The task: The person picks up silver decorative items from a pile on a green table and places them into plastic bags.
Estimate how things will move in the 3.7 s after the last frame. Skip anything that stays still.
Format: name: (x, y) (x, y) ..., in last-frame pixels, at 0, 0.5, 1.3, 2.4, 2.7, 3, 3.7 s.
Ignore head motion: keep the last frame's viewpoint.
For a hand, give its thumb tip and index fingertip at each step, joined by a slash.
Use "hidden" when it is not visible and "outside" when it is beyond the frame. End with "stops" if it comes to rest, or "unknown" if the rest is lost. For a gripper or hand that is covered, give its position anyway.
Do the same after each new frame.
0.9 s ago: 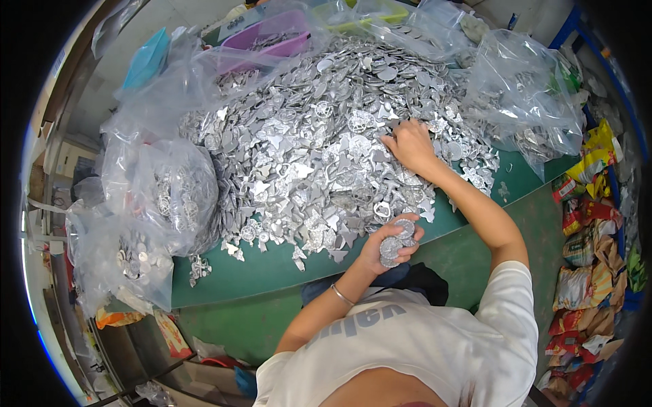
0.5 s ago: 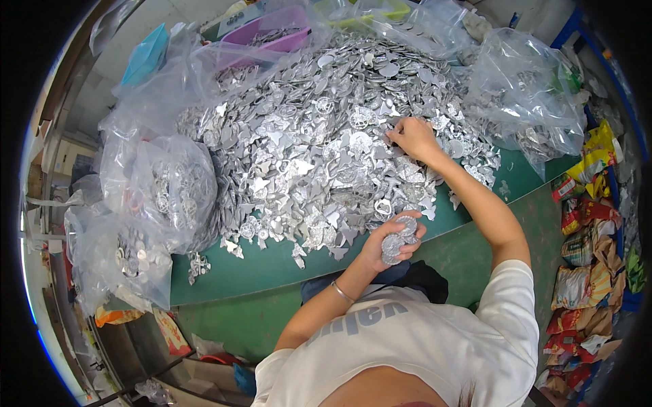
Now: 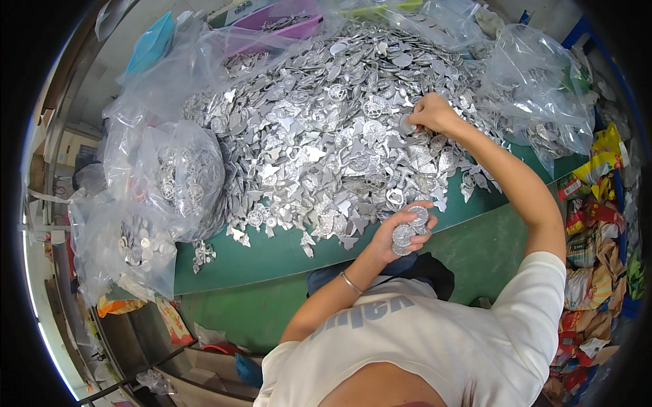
handful of round silver medallions: (409, 231) (411, 231) (410, 231) (409, 230) (385, 247) (355, 244) (284, 259)
round silver disc: (407, 124) (452, 132) hidden (457, 160) (454, 184) (441, 194) (444, 185)
left hand: (413, 213)/(431, 204) (416, 215)/(432, 206) (415, 215)/(432, 206) (414, 211)/(432, 204) (387, 222)/(404, 213) (348, 221)/(363, 202) (266, 245)/(269, 227)
right hand: (410, 121)/(419, 125) (460, 130)/(458, 126) (423, 162)/(429, 151) (446, 156)/(447, 150) (442, 178)/(441, 175) (428, 185)/(427, 183) (435, 180)/(435, 166)

